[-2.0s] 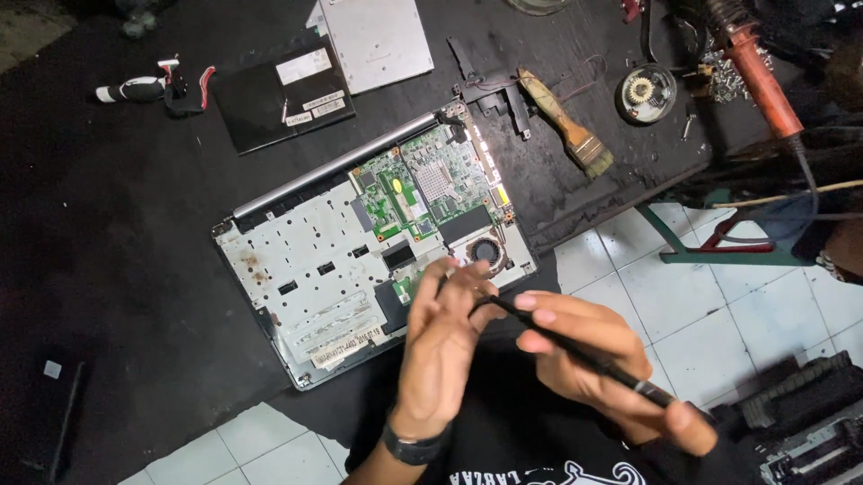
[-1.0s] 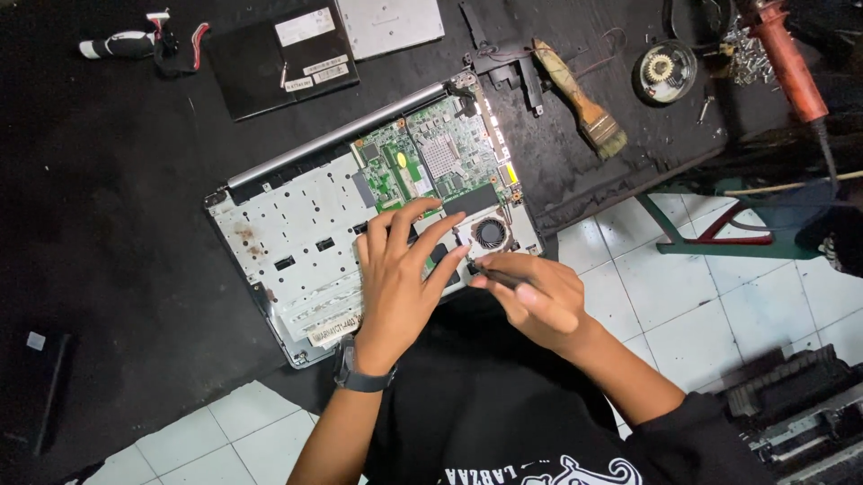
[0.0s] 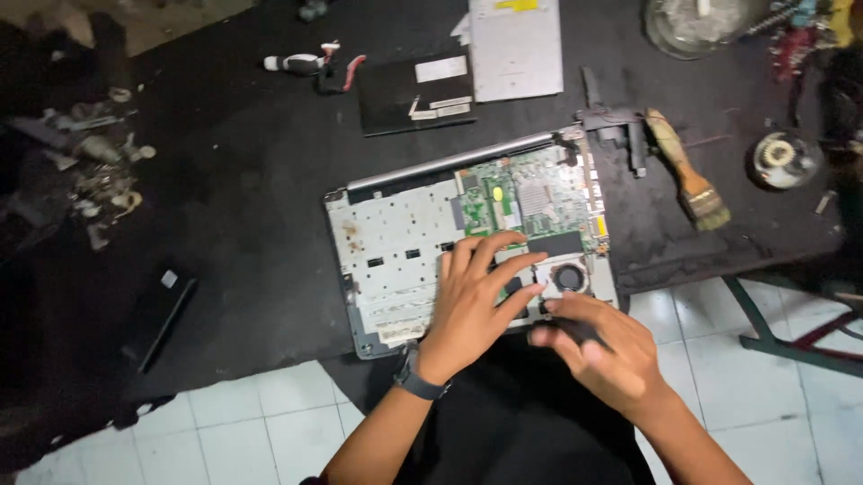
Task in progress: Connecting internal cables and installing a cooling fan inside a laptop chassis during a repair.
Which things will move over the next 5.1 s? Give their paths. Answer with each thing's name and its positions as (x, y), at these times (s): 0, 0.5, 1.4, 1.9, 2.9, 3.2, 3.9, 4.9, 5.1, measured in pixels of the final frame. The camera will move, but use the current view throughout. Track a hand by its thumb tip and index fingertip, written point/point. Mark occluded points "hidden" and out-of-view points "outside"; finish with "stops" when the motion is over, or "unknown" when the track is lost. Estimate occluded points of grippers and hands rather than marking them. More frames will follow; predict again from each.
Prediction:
black precision screwdriver: (577, 330) (587, 340) (582, 336) (613, 340) (606, 345) (598, 330) (741, 291) (650, 73) (655, 66)
left hand: (539, 287)/(542, 257) (540, 288)/(545, 258) (110, 186)/(109, 179) outside outside (40, 112)/outside (506, 349)/(518, 286) (495, 348)/(509, 295) (494, 344)/(509, 299)
right hand: (536, 333)/(586, 338) (568, 333)/(586, 342) (555, 335)/(584, 323) (607, 349)/(592, 320) (585, 351)/(578, 326) (583, 321)/(561, 310) (723, 303)/(692, 282) (614, 146)/(646, 116) (611, 141)/(645, 112)

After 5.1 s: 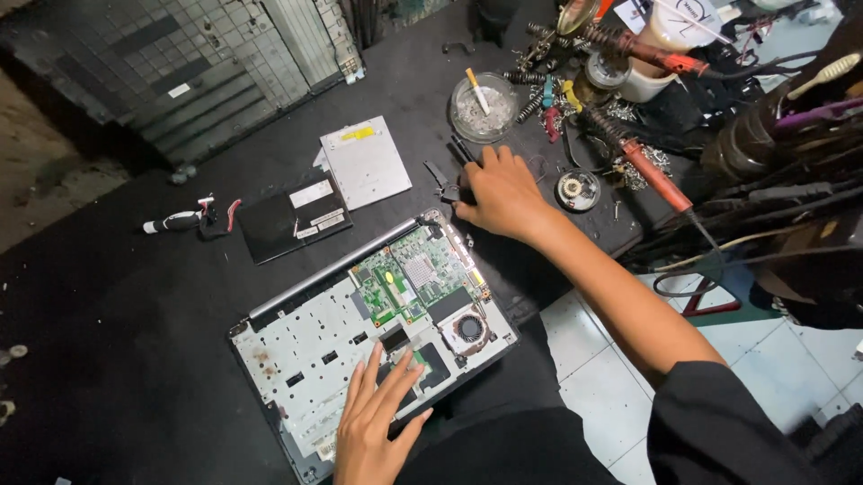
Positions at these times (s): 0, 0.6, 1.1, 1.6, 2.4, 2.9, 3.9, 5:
black precision screwdriver: (462, 150) (464, 162) (438, 166) (383, 292) (410, 295) (365, 420) (362, 416) (502, 326)
black L-shaped laptop speaker with wire: (458, 190) (458, 198) (455, 210) (406, 346) (419, 330) (395, 328) stops
slim black bar-shaped laptop speaker: (437, 175) (439, 187) (422, 182) (354, 354) (295, 421) (284, 436) stops
left hand: (429, 410)/(423, 363) (428, 407)/(430, 370) (417, 399)/(420, 371) (393, 378)/(388, 345) (309, 465)/(301, 437) (295, 476)/(282, 443) (295, 469)/(284, 460) (384, 353)/(382, 342)
right hand: (456, 208)/(472, 180) (452, 220)/(481, 198) (442, 225)/(438, 210) (395, 363)/(390, 342) (422, 347)/(411, 314) (373, 454)/(360, 433) (371, 436)/(361, 432) (502, 353)/(486, 352)

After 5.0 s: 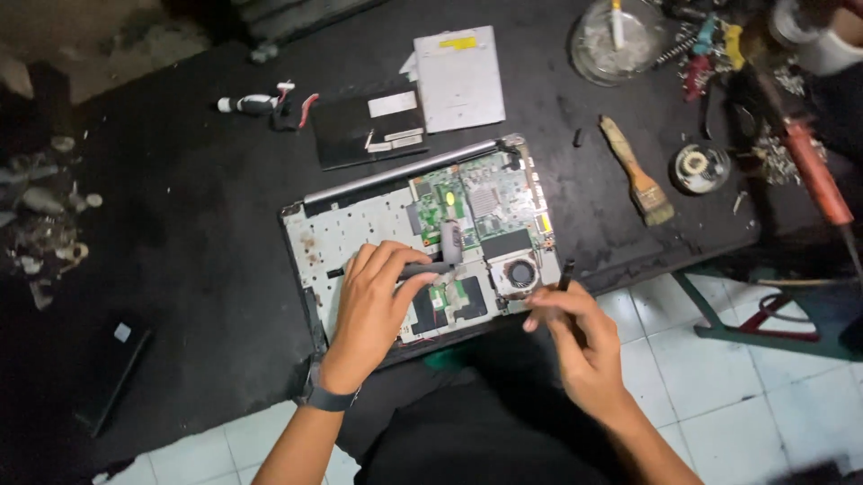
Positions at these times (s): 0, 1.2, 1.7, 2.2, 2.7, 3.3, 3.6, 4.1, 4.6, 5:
black precision screwdriver: (564, 283) (560, 261) (580, 267) (599, 296) (619, 291) (593, 266) (582, 258) (571, 233) stops
black L-shaped laptop speaker with wire: (449, 248) (536, 300) (547, 300) (567, 309) (587, 309) (577, 292) (564, 280) (557, 265) stops
left hand: (429, 275)/(429, 264) (502, 309)/(510, 302) (555, 339)/(542, 311) (548, 308)/(552, 303) (562, 299)/(572, 299) (555, 285)/(557, 290) (546, 276)/(546, 285) (528, 281)/(535, 271) stops
right hand: (554, 311)/(537, 303) (568, 285)/(519, 272) (547, 316)/(543, 290) (579, 329)/(563, 302) (573, 326)/(578, 299) (580, 291)/(576, 282) (569, 284)/(565, 274) (555, 260)/(563, 251) (557, 261)/(549, 249) (558, 260)/(551, 247)

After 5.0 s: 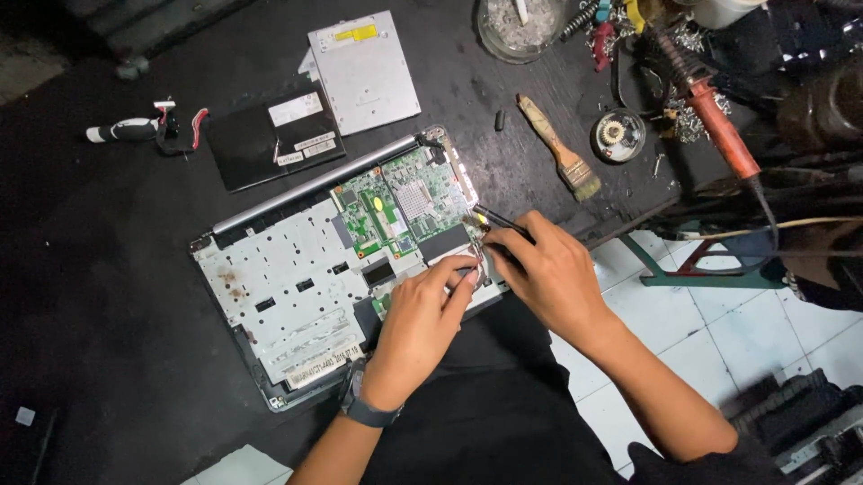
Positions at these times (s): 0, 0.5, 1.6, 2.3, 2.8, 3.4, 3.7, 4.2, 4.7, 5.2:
black precision screwdriver: (504, 224) (505, 222) (504, 221) (513, 201) (528, 229) stops
left hand: (472, 278)/(476, 266) (471, 279)/(475, 266) (464, 277)/(471, 261) (476, 304)/(475, 268) (482, 323)/(471, 273) (473, 306)/(472, 281) (470, 305)/(473, 286) stops
right hand: (499, 251)/(490, 240) (498, 248)/(490, 239) (495, 245)/(487, 232) (501, 234)/(511, 245) (507, 250)/(523, 270) (504, 257)/(517, 256) (501, 260)/(511, 245) (501, 258)/(510, 258) (495, 255)/(509, 255) (497, 259)/(500, 244)

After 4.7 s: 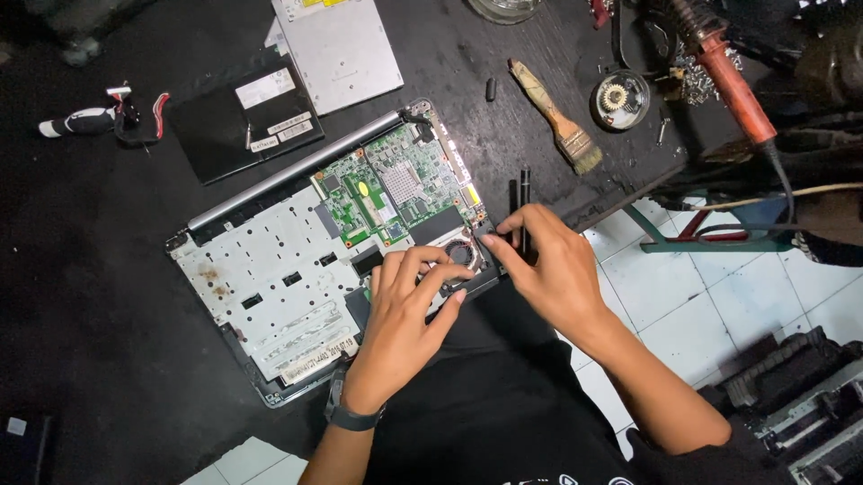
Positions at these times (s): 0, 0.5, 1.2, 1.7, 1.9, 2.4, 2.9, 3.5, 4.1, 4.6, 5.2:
black precision screwdriver: (525, 213) (525, 208) (533, 223) (532, 232) (539, 231) (539, 237) stops
black L-shaped laptop speaker with wire: (488, 253) (490, 254) (494, 244) (496, 246) (502, 241) (503, 237) (496, 242) stops
left hand: (460, 292)/(470, 278) (462, 294)/(470, 278) (467, 294)/(467, 271) (461, 281)/(466, 270) (465, 274)/(471, 258) (485, 243)/(472, 219) (475, 233)/(473, 222) (474, 239)/(475, 223) (475, 240)/(480, 225) (475, 230)/(478, 228) (468, 230)/(474, 227)
right hand: (490, 238)/(505, 236) (492, 243)/(495, 226) (485, 264)/(505, 234) (494, 261)/(507, 242) (504, 256)/(517, 235) (512, 244)/(523, 232) (508, 244)/(516, 242) stops

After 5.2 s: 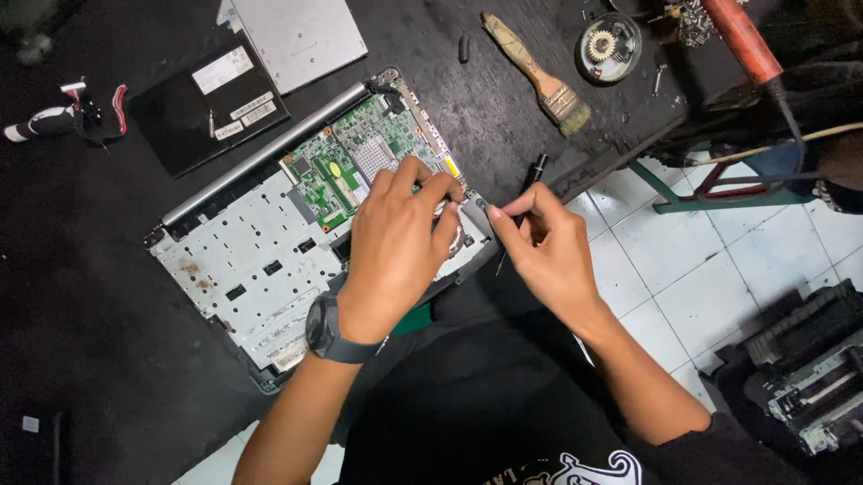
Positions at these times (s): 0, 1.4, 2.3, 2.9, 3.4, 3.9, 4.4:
black precision screwdriver: (522, 209) (515, 214) (512, 218) (536, 211) (503, 236) (455, 154) outside
left hand: (447, 206)/(453, 203) (444, 218)/(447, 205) (443, 220)/(447, 205) (299, 343)/(304, 334) (375, 376)/(386, 352) (364, 361)/(376, 338) (376, 363)/(395, 350)
right hand: (495, 212)/(505, 216) (487, 216)/(496, 222) (472, 226)/(494, 230) (521, 215)/(506, 207) (491, 259)/(537, 173) (437, 169)/(500, 91) outside

